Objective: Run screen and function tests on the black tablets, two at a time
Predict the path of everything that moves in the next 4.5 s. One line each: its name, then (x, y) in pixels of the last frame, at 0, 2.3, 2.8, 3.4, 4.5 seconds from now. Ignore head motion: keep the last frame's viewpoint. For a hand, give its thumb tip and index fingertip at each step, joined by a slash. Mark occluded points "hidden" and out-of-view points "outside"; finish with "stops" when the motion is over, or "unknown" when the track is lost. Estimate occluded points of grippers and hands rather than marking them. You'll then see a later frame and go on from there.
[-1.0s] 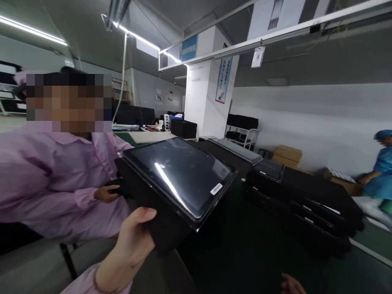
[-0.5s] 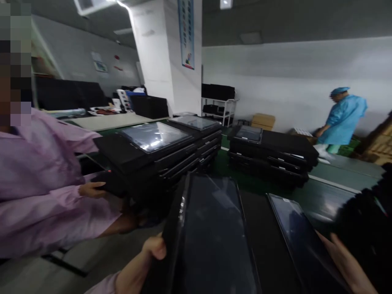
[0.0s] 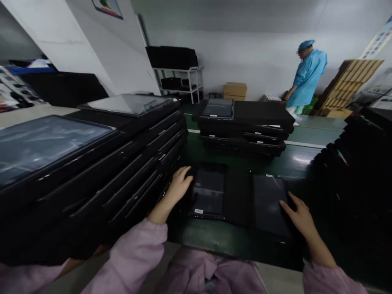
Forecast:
black tablet: (208, 192) (209, 203) (215, 194) (205, 189) (207, 182)
black tablet: (271, 204) hidden hidden (268, 205) (262, 195)
black foam tray: (239, 198) hidden (249, 194) (234, 197) (231, 188)
right hand: (284, 193)/(287, 191) (221, 178)/(222, 172) unknown

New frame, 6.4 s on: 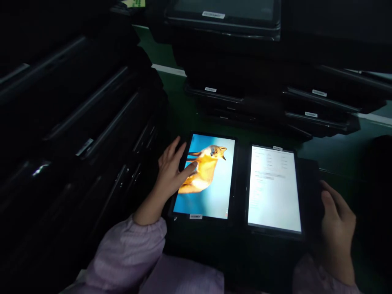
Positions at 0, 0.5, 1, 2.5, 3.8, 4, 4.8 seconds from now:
left hand: (194, 163)/(188, 143) (184, 162)/(187, 149) (196, 216)/(183, 171) (189, 195)/(171, 161) (183, 202)/(171, 162) (184, 202)/(173, 162) (179, 176)/(162, 150)
right hand: (320, 189)/(319, 183) (316, 192)/(317, 185) (300, 222)/(288, 217) (286, 238)/(278, 238) (266, 228)/(260, 228) (265, 228)/(259, 228) (309, 200)/(298, 192)

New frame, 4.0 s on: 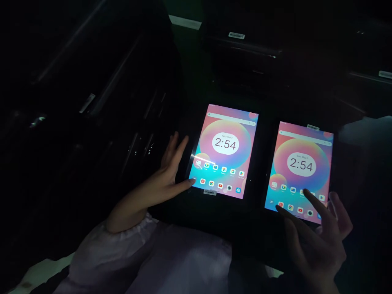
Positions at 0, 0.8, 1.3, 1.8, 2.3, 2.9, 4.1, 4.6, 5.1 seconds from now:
left hand: (198, 177)/(186, 135) (193, 149)/(175, 121) (172, 112)/(181, 115) (181, 118)/(181, 116) (177, 122)/(180, 116) (175, 124)/(179, 117) (193, 133)/(192, 120) (200, 141)/(199, 125) (210, 151)/(215, 127)
right hand: (285, 213)/(279, 212) (350, 191)/(336, 181) (322, 172)/(315, 165) (333, 172)/(325, 167) (300, 179)/(292, 178) (344, 178)/(335, 168) (273, 172)/(266, 160) (267, 164)/(259, 154) (260, 166)/(251, 158)

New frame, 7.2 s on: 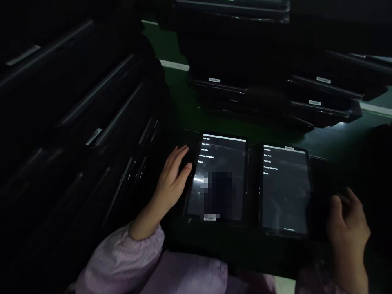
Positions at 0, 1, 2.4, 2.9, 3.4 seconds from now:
left hand: (189, 162)/(189, 147) (196, 146)/(198, 136) (196, 141)/(200, 133) (195, 141)/(199, 131) (199, 142)/(200, 134)
right hand: (329, 195)/(335, 184) (304, 180)/(291, 177) (297, 171)/(292, 160) (297, 174)/(292, 182) (296, 176)/(291, 178)

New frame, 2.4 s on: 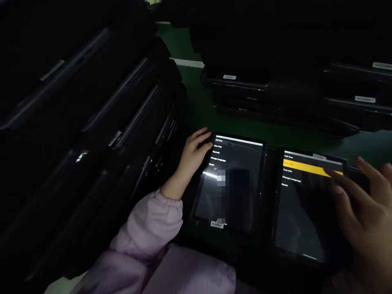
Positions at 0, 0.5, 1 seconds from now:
right hand: (329, 188)/(322, 172) (328, 191)/(319, 199) (327, 194)/(318, 194)

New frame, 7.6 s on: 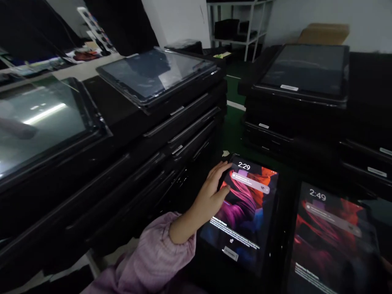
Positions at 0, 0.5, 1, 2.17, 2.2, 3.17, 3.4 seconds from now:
left hand: (227, 184)/(232, 164) (227, 171)/(225, 152) (218, 221)/(218, 182) (217, 224)/(217, 183) (218, 227)/(218, 185) (209, 223)/(209, 178) (209, 225)/(209, 179)

